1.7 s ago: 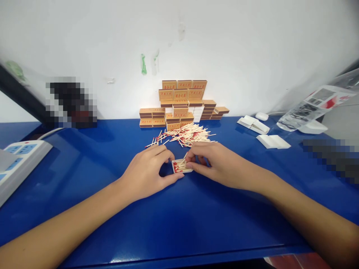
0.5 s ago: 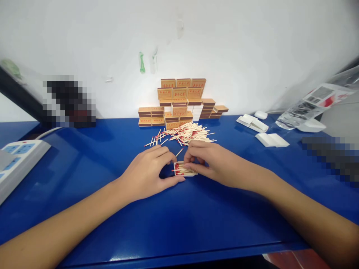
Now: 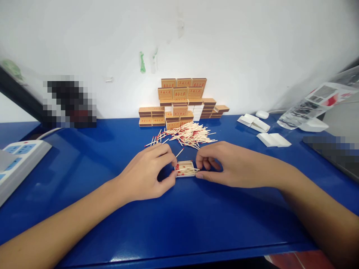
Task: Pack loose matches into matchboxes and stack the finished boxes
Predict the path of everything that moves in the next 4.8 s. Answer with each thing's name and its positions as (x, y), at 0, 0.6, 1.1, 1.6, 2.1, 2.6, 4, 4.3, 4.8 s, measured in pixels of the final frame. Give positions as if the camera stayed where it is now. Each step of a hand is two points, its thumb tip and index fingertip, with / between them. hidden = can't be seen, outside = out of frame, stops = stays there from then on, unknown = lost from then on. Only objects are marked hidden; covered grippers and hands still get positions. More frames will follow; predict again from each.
red-tipped match: (179, 152) (179, 152) (179, 152) (179, 152) (179, 152) (180, 150) (180, 167) hidden hidden
left hand: (175, 170)/(177, 168) (173, 166)/(174, 168) (179, 158)/(181, 163) (181, 164)/(183, 165) (183, 170)/(179, 167) (181, 167)/(177, 167) (180, 174)/(179, 159) (181, 175)/(181, 158) (181, 176)/(183, 157)
right hand: (198, 174)/(205, 172) (193, 166)/(195, 169) (190, 165)/(197, 170) (200, 156)/(198, 158) (194, 157)/(192, 158) (193, 152)/(190, 156) (187, 166)/(187, 167) (185, 168)/(186, 168) (192, 167)/(193, 169)

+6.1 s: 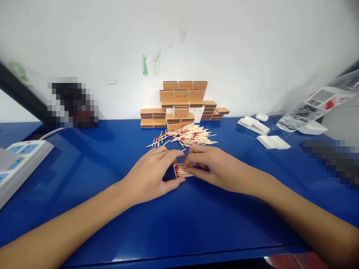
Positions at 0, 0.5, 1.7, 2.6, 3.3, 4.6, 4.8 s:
open matchbox tray: (183, 170) (184, 171) (184, 171) (184, 172) (184, 172) (180, 164) (180, 163)
red-tipped match: (183, 149) (183, 149) hidden hidden hidden (180, 157) (177, 158)
left hand: (183, 178)/(185, 158) (183, 179)/(184, 159) (183, 179)/(185, 158) (184, 179)/(185, 157) (182, 178)/(188, 151) (178, 171)/(171, 164) (178, 169)/(172, 161)
right hand: (187, 169)/(186, 173) (186, 169)/(185, 172) (188, 165)/(188, 167) (183, 173)/(185, 174) (182, 171)/(187, 173) (182, 152)/(183, 155) (182, 154)/(182, 157)

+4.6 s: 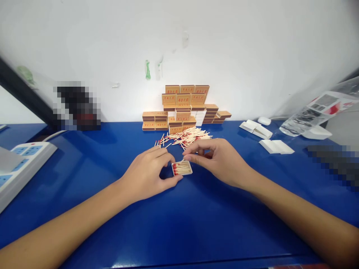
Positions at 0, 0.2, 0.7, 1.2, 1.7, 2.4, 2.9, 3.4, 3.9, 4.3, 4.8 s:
open matchbox tray: (182, 168) (182, 167) (182, 168) (183, 170) (186, 175) stops
red-tipped match: hidden hidden hidden hidden (185, 147) (183, 169) (184, 171) hidden hidden hidden hidden
left hand: (180, 176)/(173, 168) (179, 173)/(174, 165) (179, 175)/(174, 167) (181, 178)/(175, 169) (184, 183)/(178, 173) (183, 179)/(176, 171) stops
right hand: (184, 156)/(185, 159) (184, 158)/(184, 161) (183, 164)/(184, 167) (189, 156)/(190, 160) (188, 148)/(193, 152) (187, 168)/(190, 171) (190, 170)/(189, 175) (187, 171)/(186, 174) (193, 161)/(193, 165) (203, 150)/(208, 152) (199, 154)/(205, 158)

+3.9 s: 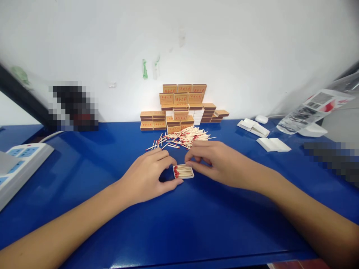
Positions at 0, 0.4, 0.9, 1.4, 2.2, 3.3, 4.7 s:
red-tipped match: hidden (194, 150) (193, 152) (187, 165) hidden hidden hidden
red-tipped match: hidden hidden hidden (186, 155) (186, 155) (187, 155) (183, 170)
right hand: (191, 160)/(190, 164) (200, 149)/(206, 150) (197, 153)/(203, 157) (197, 167)/(203, 169) (183, 176)/(189, 177) (192, 157)/(195, 160) (189, 170)/(186, 172)

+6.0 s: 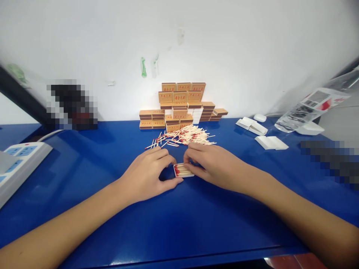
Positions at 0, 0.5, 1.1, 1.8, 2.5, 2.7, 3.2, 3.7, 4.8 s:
red-tipped match: hidden hidden (168, 143) (173, 144) (181, 158) (181, 167) hidden hidden hidden
red-tipped match: hidden hidden hidden (174, 146) (178, 157) (178, 158) (178, 158) (179, 159) (180, 165)
right hand: (187, 165)/(188, 167) (191, 153)/(192, 158) (172, 145)/(175, 147) (176, 142)/(173, 144) (186, 157)/(190, 161) (185, 165)/(186, 167) (185, 170)/(188, 173) (185, 159)/(189, 160) (186, 166)/(187, 168)

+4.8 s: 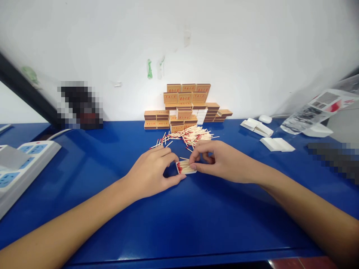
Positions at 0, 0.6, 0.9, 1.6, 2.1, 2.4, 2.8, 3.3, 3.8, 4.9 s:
red-tipped match: hidden hidden (190, 152) (197, 157) (191, 150) (190, 152) (190, 152) (188, 168) hidden hidden
left hand: (183, 175)/(177, 166) (186, 180)/(180, 170) (186, 180)/(180, 170) (185, 178)/(179, 168) (185, 179)/(181, 167) (188, 182)/(187, 175) (188, 181)/(189, 171) (186, 174)/(187, 165) (187, 177)/(188, 167) (188, 179)/(187, 171)
right hand: (192, 165)/(192, 168) (186, 156)/(185, 159) (191, 155)/(188, 156) (202, 157)/(205, 159) (197, 154)/(200, 158) (196, 152)/(199, 154) (195, 151)/(201, 156) (195, 169)/(198, 172) (196, 162)/(199, 166) (212, 138)/(215, 141)

